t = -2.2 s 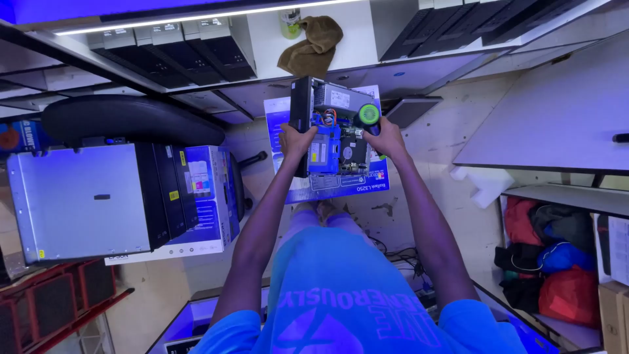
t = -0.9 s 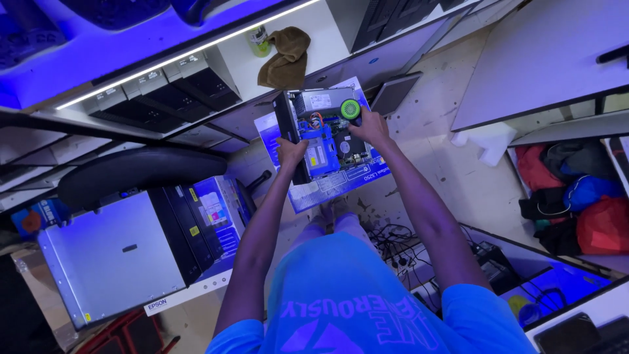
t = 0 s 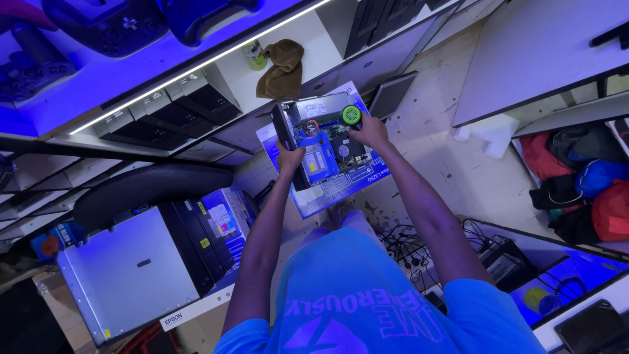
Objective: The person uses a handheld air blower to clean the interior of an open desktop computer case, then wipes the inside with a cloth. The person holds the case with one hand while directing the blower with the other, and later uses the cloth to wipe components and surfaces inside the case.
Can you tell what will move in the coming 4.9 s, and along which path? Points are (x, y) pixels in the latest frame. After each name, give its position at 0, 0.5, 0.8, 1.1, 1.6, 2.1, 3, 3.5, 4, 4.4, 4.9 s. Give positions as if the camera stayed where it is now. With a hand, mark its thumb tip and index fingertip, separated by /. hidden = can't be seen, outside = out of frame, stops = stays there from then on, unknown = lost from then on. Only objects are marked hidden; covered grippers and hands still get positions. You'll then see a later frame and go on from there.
black and green air blower: (351, 117) (352, 120) (357, 116) (352, 116) (369, 150) (360, 160) (367, 157) (364, 162) (365, 163) (373, 157) (372, 159)
right hand: (347, 132)/(360, 122) (346, 134)/(359, 124) (355, 130)/(363, 128) (352, 129)/(360, 129) (364, 163)/(370, 160) (357, 173)/(369, 163) (362, 171)/(375, 163) (362, 175)/(373, 165) (359, 174)/(372, 171) (364, 168)/(375, 164) (365, 169)/(377, 164)

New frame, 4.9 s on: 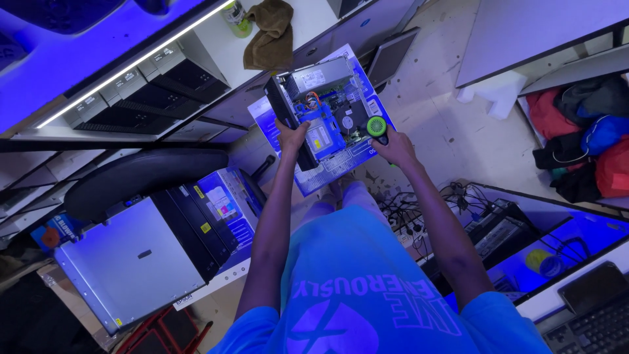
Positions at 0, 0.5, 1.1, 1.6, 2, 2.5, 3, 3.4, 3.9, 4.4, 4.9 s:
black and green air blower: (376, 130) (382, 134) (375, 132) (375, 137) (380, 139) (389, 130) (361, 105) (356, 94) (345, 93) stops
right hand: (370, 142)/(382, 135) (379, 149)/(389, 140) (371, 145)/(383, 136) (368, 153)/(380, 144) (373, 154)/(381, 147) (382, 146)/(389, 140) (354, 118)/(364, 112) (352, 107)/(361, 102) (343, 104)/(353, 101) (346, 101)/(355, 101) (343, 106)/(350, 103)

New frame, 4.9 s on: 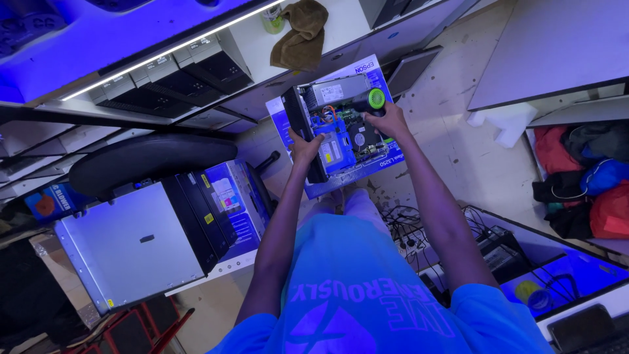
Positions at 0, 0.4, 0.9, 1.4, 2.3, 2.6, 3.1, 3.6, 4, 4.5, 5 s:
black and green air blower: (374, 102) (376, 97) (376, 97) (366, 100) (363, 99) (363, 100) (372, 101) (362, 104) (370, 105) (366, 108) (379, 114)
right hand: (364, 116)/(372, 114) (368, 111)/(382, 107) (368, 113)/(382, 108) (365, 116)/(377, 107) (359, 116)/(364, 114) (359, 118)/(367, 115) (360, 111)/(363, 117) (352, 116)/(354, 119) (359, 114)/(362, 122) (357, 123)/(362, 123) (373, 131)/(377, 132)

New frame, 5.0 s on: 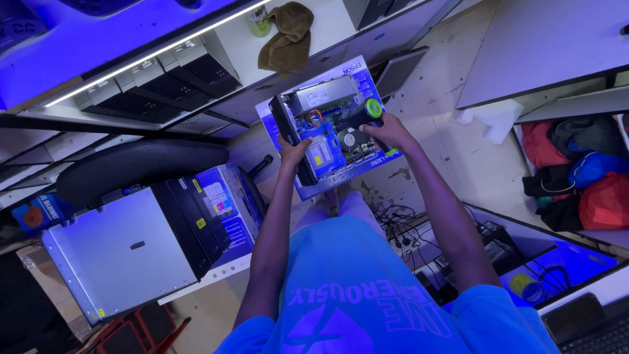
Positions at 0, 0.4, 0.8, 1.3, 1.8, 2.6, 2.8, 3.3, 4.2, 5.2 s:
black and green air blower: (369, 113) (374, 137) (369, 142) (410, 190) (387, 197) (417, 179) (416, 171) (423, 154) (396, 123) (403, 136)
open desktop computer case: (322, 129) (322, 128) (321, 128) (325, 120) (333, 124) stops
left hand: (312, 137)/(283, 134) (310, 137)/(281, 133) (311, 136)/(281, 133) (313, 122)/(284, 125) (322, 131)/(289, 132) (330, 139)/(295, 140) (329, 142)/(294, 144) (324, 142)/(295, 142) (326, 144)/(300, 148) (328, 146)/(304, 148)
right hand: (363, 130)/(368, 132) (370, 152)/(376, 152) (365, 157)/(375, 148) (394, 197)/(398, 192) (377, 204)/(388, 200) (407, 187)/(407, 184) (407, 179)/(415, 174) (411, 164)/(416, 161) (388, 140)/(398, 135) (396, 150)/(407, 141)

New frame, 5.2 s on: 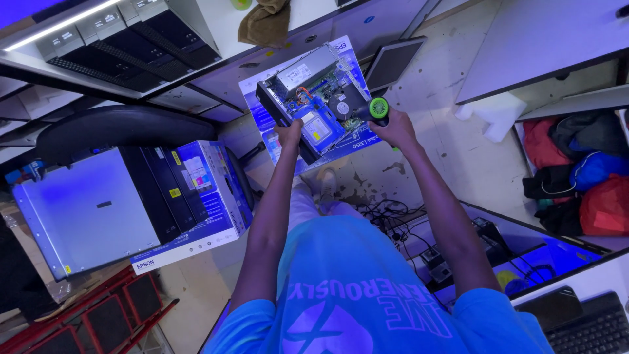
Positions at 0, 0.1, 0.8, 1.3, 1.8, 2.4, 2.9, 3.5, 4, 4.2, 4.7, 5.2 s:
black and green air blower: (376, 111) (375, 112) (350, 81) (355, 77) (343, 80) (345, 73) (349, 77) (344, 84) (343, 90) (343, 92) (351, 81) (358, 74)
right hand: (368, 125)/(381, 118) (366, 124)/(380, 117) (341, 93)/(355, 85) (349, 86)/(360, 86) (334, 90)/(344, 83) (338, 84)/(346, 81) (340, 89)/(353, 85) (343, 97)/(351, 85) (350, 100)/(351, 85) (347, 101)/(347, 85) (346, 96)/(355, 84) (351, 88)/(361, 76)

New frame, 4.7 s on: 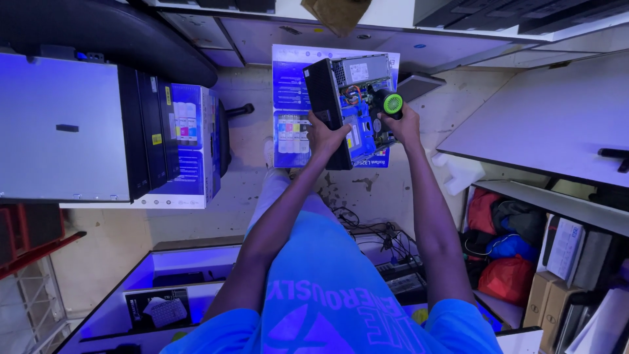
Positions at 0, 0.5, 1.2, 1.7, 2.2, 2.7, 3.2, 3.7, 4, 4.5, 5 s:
black and green air blower: (389, 104) (405, 106) (395, 88) (363, 92) (361, 86) (350, 72) (360, 73) (375, 80) (318, 104) (275, 82) (267, 85)
right hand: (378, 116)/(391, 108) (392, 114)/(408, 109) (379, 104)/(393, 97) (357, 110)/(368, 101) (349, 104)/(366, 100) (341, 92)/(356, 88) (351, 92)/(361, 93) (364, 101)/(374, 105) (323, 124)/(337, 114) (278, 101)/(296, 85) (276, 99)/(286, 84)

